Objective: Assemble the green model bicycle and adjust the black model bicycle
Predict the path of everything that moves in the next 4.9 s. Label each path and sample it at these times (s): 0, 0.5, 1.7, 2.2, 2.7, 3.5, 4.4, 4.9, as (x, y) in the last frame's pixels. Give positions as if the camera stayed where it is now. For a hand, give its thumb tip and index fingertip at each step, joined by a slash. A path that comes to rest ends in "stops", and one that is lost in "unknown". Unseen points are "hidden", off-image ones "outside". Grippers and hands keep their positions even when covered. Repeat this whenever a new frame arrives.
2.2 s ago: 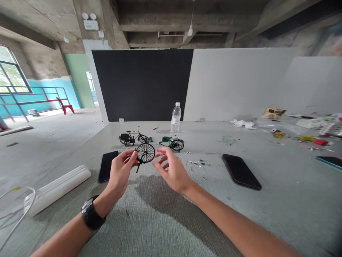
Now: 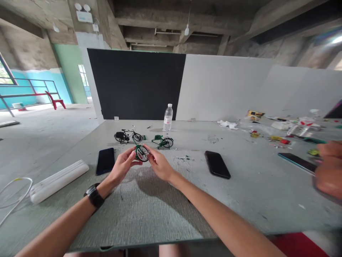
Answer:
model front wheel with green fork: (142, 153) (138, 160) (134, 161) (132, 160) (133, 162) (133, 162) (135, 161) (133, 165)
green model bicycle: (163, 141) (163, 141) (155, 153) (154, 153) (153, 154) (151, 157) stops
left hand: (138, 151)/(143, 147) (138, 154)/(138, 155) (141, 155)/(141, 152) (139, 156)/(139, 151) (139, 155)/(140, 153) (139, 155)/(139, 151) (135, 149)/(140, 150) (136, 152)/(147, 151)
right hand: (147, 154)/(142, 144) (148, 152)/(146, 145) (156, 148)/(155, 146) (156, 148)/(155, 149) (155, 149)/(155, 149) (153, 152)/(152, 152) (154, 151)/(152, 151) (152, 153)/(151, 155)

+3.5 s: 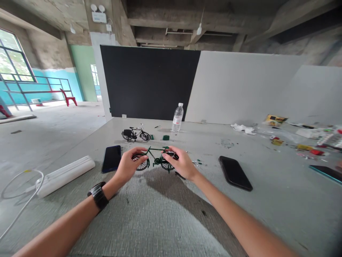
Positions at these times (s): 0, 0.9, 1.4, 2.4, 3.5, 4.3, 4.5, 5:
model front wheel with green fork: (141, 162) (142, 161) (141, 166) (142, 156) (140, 160) (146, 168) stops
green model bicycle: (161, 158) (162, 159) (162, 161) (162, 155) (160, 156) (169, 172) stops
small silver model handlebar: hidden hidden hidden hidden (189, 153) (157, 155) stops
left hand: (147, 156)/(147, 151) (143, 148)/(148, 150) (145, 152)/(157, 152) (147, 152)/(147, 152) (146, 154)/(146, 151) (154, 163)/(156, 161) stops
right hand: (163, 153)/(161, 154) (164, 153)/(161, 153) (162, 155)/(161, 157) (164, 152)/(163, 152) (187, 148)/(186, 149) (160, 151)/(156, 151) (158, 154)/(154, 153) (158, 155)/(154, 154)

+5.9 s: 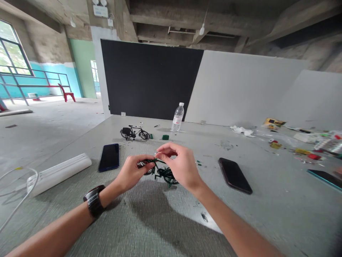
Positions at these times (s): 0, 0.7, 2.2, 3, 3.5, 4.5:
model front wheel with green fork: (146, 168) (145, 166) (143, 175) (141, 171) (139, 167) (140, 168)
green model bicycle: (166, 173) (164, 165) (160, 166) (159, 159) (154, 154) (156, 156)
small silver model handlebar: (156, 155) (153, 154) (148, 159) (144, 154) stops
small black screwdriver: (180, 177) (180, 177) hidden (174, 170) (177, 159) (163, 167)
left hand: (154, 163)/(158, 160) (153, 160)/(155, 149) (149, 159)/(149, 163) (146, 154)/(145, 158) stops
right hand: (158, 152)/(157, 152) (159, 165)/(159, 150) (158, 161)/(156, 160) (171, 175)/(177, 171) (181, 160)/(176, 161) (166, 169)/(164, 176)

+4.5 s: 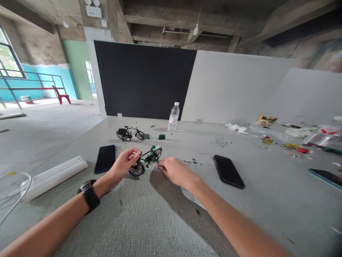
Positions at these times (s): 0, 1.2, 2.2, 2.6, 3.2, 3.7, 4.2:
small black screwdriver: (159, 166) (157, 162) (153, 161) (154, 163) (153, 162) (149, 163) (149, 161)
right hand: (162, 167)/(161, 175) (160, 161)/(151, 163) (150, 159)/(143, 159) (149, 161)/(148, 160) (150, 161)/(149, 160) (153, 157)/(150, 161) (149, 162)/(149, 164)

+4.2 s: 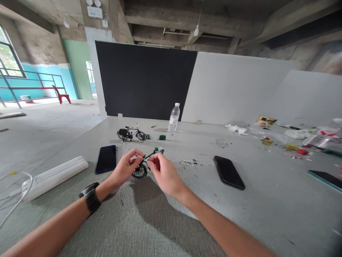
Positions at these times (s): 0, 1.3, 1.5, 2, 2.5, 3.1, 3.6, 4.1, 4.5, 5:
model front wheel with green fork: (138, 170) (139, 170) (140, 171) (139, 170) (140, 171) (139, 172) (140, 172) (137, 165) (134, 163) (135, 163)
small silver model handlebar: (144, 157) (144, 157) (145, 158) (144, 156) (145, 157) (144, 157) (145, 157) (141, 151) (139, 148) (140, 148)
small black screwdriver: (150, 162) (150, 162) (150, 163) (150, 162) (150, 163) (148, 162) (167, 152) stops
left hand: (144, 156)/(144, 159) (143, 157)/(144, 160) (144, 157)/(144, 160) (143, 156)/(144, 159) (144, 157)/(144, 159) (144, 157)/(144, 159) (145, 157)/(146, 158) (145, 161)/(143, 152) (142, 156)/(139, 147) (143, 157)/(137, 146)
right hand: (150, 162)/(150, 164) (152, 161)/(149, 166) (150, 160)/(149, 169) (151, 164)/(150, 167) (149, 161)/(154, 164) (150, 162)/(153, 166) (159, 151)/(159, 155) (161, 155)/(163, 152) stops

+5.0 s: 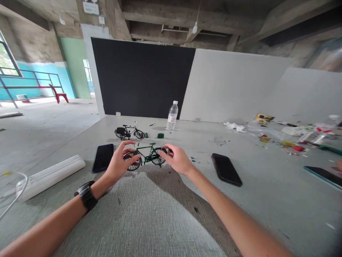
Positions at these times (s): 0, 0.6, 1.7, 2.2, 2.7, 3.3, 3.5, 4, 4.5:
model front wheel with green fork: (133, 161) (133, 161) (130, 158) (134, 162) (135, 163) (136, 163) (136, 163) (138, 165) (139, 165)
green model bicycle: (151, 155) (151, 155) (146, 150) (146, 151) stops
small black screwdriver: (167, 151) (167, 151) (170, 149) (151, 150) (148, 151) (149, 152) (148, 152) (150, 152) (151, 153)
left hand: (141, 155)/(135, 144) (141, 155)/(137, 144) (138, 153)/(135, 147) (140, 154)/(139, 146) (142, 156)/(140, 149) (142, 156)/(140, 149) (142, 156)/(140, 149) (142, 163)/(141, 152) (145, 163)/(141, 153)
right hand: (159, 151)/(161, 151) (160, 149)/(161, 153) (169, 150)/(168, 153) (150, 152)/(148, 154) stops

